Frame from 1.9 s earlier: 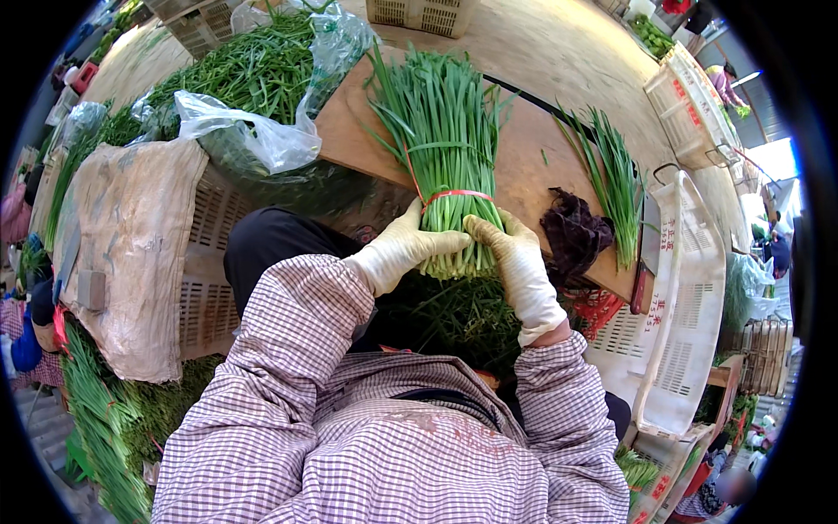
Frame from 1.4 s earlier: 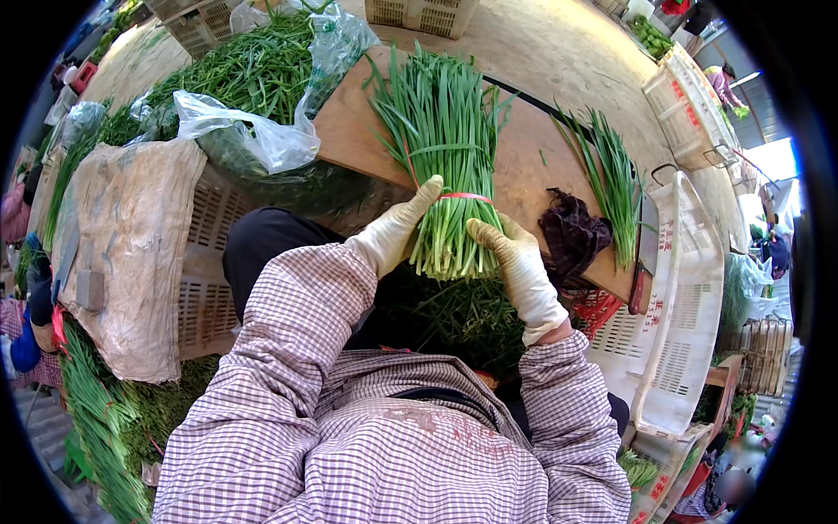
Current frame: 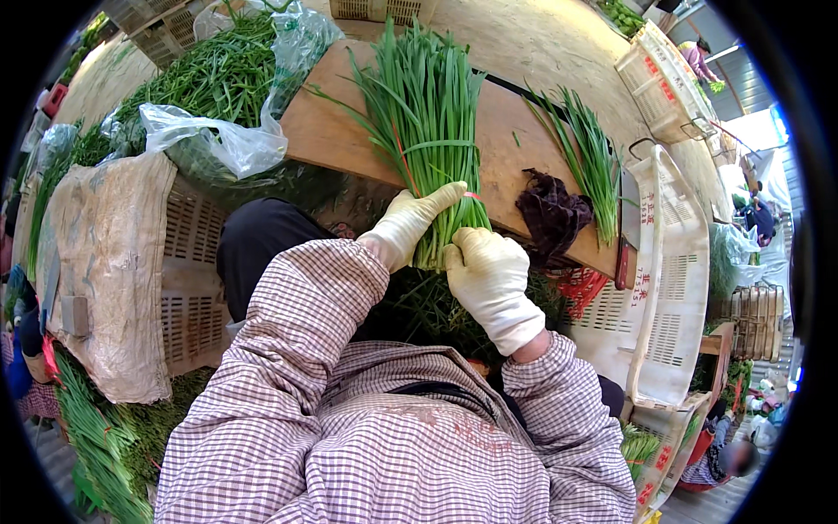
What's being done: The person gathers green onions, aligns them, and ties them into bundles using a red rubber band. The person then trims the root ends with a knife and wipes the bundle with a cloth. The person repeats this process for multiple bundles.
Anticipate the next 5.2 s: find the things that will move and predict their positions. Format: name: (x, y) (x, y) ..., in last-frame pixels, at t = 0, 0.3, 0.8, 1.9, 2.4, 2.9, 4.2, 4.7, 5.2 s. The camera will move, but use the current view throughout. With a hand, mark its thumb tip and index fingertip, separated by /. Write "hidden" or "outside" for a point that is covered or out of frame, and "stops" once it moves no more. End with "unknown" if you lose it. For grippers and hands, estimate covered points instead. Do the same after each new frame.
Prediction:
green onion bundle with red band: (433, 147) (434, 149) (434, 148) (453, 148) (464, 151) (444, 151) (431, 141) (441, 144) (439, 157)
dark purple cloth: (553, 216) (553, 216) (553, 216) (553, 216) (553, 216) (553, 216) (509, 240) (485, 225) (539, 194)
left hand: (459, 183)/(459, 193) (445, 170)/(453, 192) (452, 171)/(455, 194) (470, 177)/(466, 195) (467, 180)/(464, 208) (432, 174)/(445, 196) (438, 161)/(431, 176) (445, 166)/(434, 178) (446, 184)/(422, 188)
right hand: (448, 249)/(461, 241) (467, 408)/(463, 400) (468, 298)/(464, 312) (466, 274)/(470, 260) (499, 192)/(485, 195) (475, 206)/(482, 212) (492, 242)/(498, 223) (485, 242)/(495, 224) (539, 208)/(567, 162)

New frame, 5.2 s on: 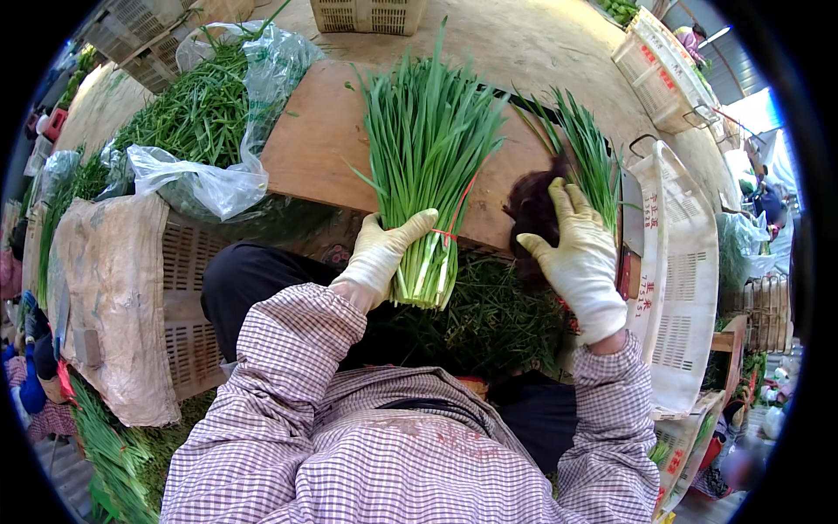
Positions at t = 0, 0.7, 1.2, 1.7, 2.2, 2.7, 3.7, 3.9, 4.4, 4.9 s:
green onion bundle with red band: (426, 181) (431, 183) (428, 180) (438, 180) (473, 207) (476, 290) (385, 196) (386, 193) (396, 199) (371, 192)
left hand: (432, 211)/(411, 212) (442, 214)/(423, 205) (428, 206)/(417, 206) (429, 205)/(416, 203) (426, 278)/(410, 199) (444, 354)/(480, 280) (325, 184)/(397, 175) (332, 185)/(396, 175) (338, 182)/(401, 174) (310, 173)/(368, 158)
right hand: (532, 231)/(561, 180) (461, 330)/(462, 324) (460, 278)/(466, 264) (478, 242)/(482, 248) (537, 240)/(498, 238) (557, 319)/(505, 308) (442, 341)/(458, 343) (416, 325)/(434, 333) (445, 362)/(458, 372) (509, 400)/(519, 407)

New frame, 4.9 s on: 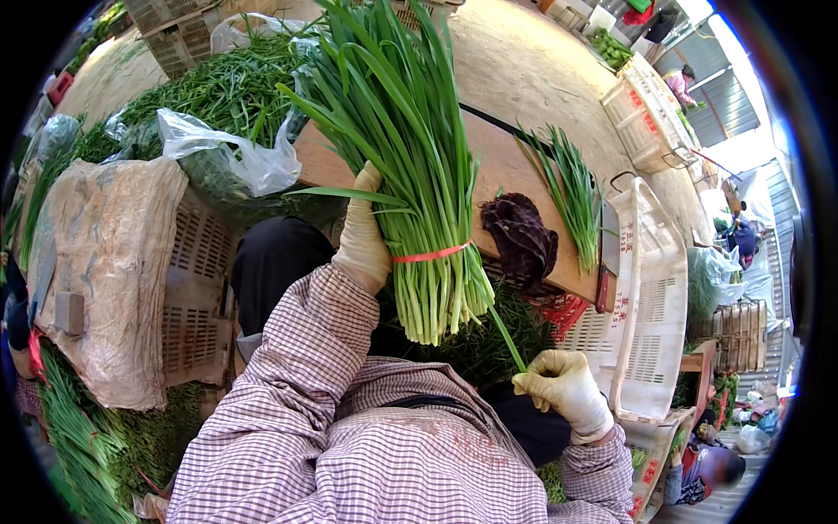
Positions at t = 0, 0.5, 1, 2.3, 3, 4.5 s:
green onion bundle with red band: (414, 186) (391, 175) (376, 167) (392, 174) (408, 185) (422, 201)
single green onion leaf: (507, 339) (462, 328) hidden hidden hidden hidden
left hand: (368, 160)/(411, 159) (335, 151)/(388, 144) (315, 156)/(364, 147) (336, 156)/(382, 152) (367, 164)/(409, 166) (395, 180)/(417, 183)
right hand: (517, 378)/(524, 387) (498, 320)/(505, 295) (474, 318)/(470, 298) (481, 332)/(490, 318) (455, 310)/(475, 332) (450, 315)/(461, 321)

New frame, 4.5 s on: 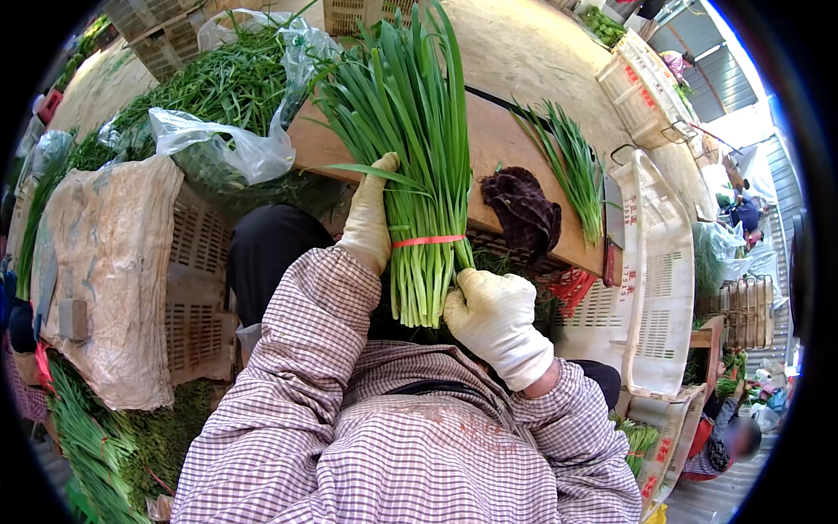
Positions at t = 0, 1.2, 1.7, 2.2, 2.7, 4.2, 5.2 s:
green onion bundle with red band: (419, 177) (432, 185) (426, 192) (420, 154) (400, 92) (467, 157) (454, 160)
dark purple cloth: (522, 211) (522, 211) (522, 211) (522, 211) (522, 211) (525, 168) (537, 204)
left hand: (390, 157)/(412, 160) (397, 158)/(424, 163) (395, 168)/(405, 169) (392, 129)/(408, 129) (407, 143)/(407, 154) (459, 200)/(503, 145) (450, 195)/(491, 138)
right hand: (454, 290)/(466, 297) (446, 284)/(446, 310) (428, 323)/(450, 340) (498, 241)/(518, 193) (472, 153)/(472, 92) (517, 164)/(508, 179) (525, 209)/(530, 215)

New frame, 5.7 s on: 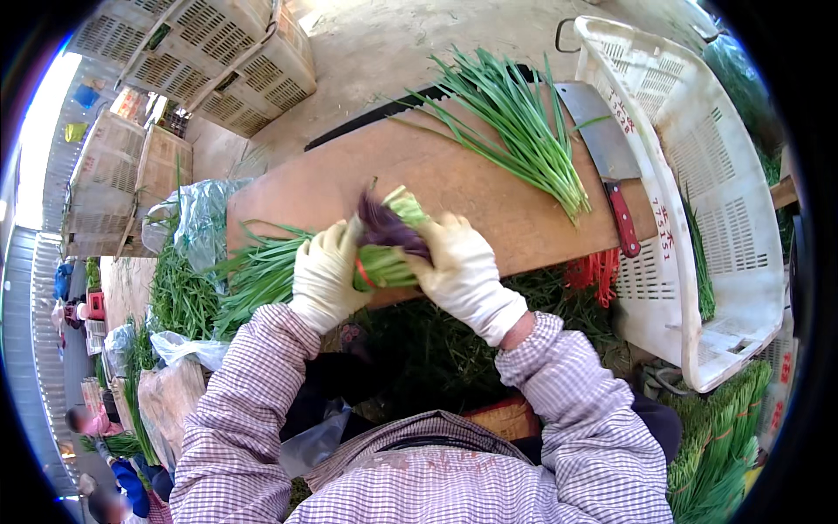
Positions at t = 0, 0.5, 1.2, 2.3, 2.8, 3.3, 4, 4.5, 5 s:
green onion bundle with red band: (327, 262) (323, 266) (312, 268) (355, 476) hidden hidden hidden hidden (366, 477)
dark purple cloth: (392, 228) (418, 204) (375, 222) (335, 409) (338, 449) (381, 495) (333, 418) (376, 458) (352, 446)
left hand: (362, 284)/(354, 210) (370, 287)/(360, 211) (368, 290)/(357, 213) (319, 470)/(374, 419) unknown
right hand: (408, 247)/(423, 232) (430, 211)/(451, 212) (389, 235)/(399, 195) (332, 402)/(338, 386) (363, 477)/(367, 438) (404, 491)/(400, 466) (363, 434)/(381, 409) (396, 504)/(405, 454) (367, 452)/(369, 416)

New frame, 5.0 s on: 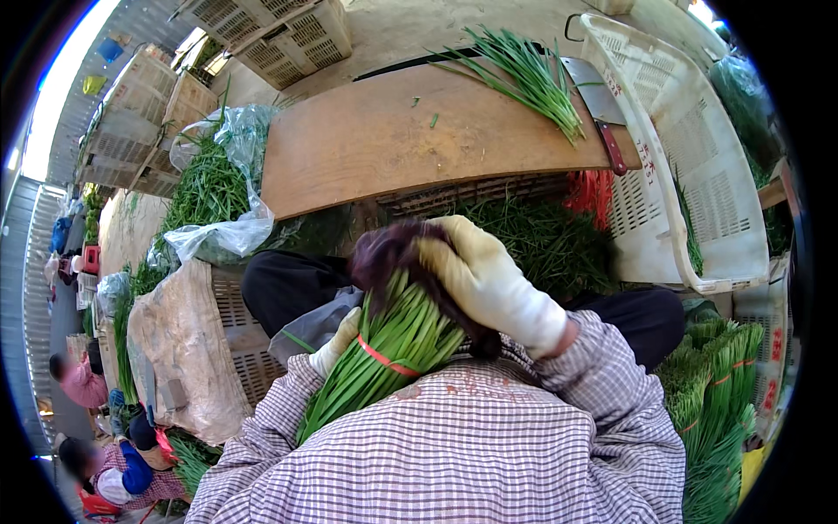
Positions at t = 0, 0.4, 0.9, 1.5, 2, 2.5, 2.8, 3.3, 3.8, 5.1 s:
green onion bundle with red band: (382, 356) (392, 355) (385, 352) (358, 298) (342, 304) (353, 309) (362, 315) (368, 313) (367, 311) (351, 320)
dark purple cloth: (395, 258) (355, 227) (411, 248) (622, 86) (589, 107) stops
left hand: (358, 321)/(405, 313) (350, 320)/(398, 317) (356, 311)/(395, 306) (313, 243)/(364, 235) (298, 252)/(358, 233) (305, 262)/(360, 246) (320, 274)/(368, 271) (325, 261)/(368, 257) (328, 257)/(374, 255) (399, 261)/(371, 189)
right hand: (415, 252)/(415, 231) (393, 247)/(382, 223) (436, 267)/(441, 252) (631, 82)/(662, 55) (417, 274)/(408, 237) (400, 281)/(426, 252) (418, 269)/(431, 280) (588, 173)/(568, 180) (411, 294)/(424, 270) (418, 253)/(424, 221)

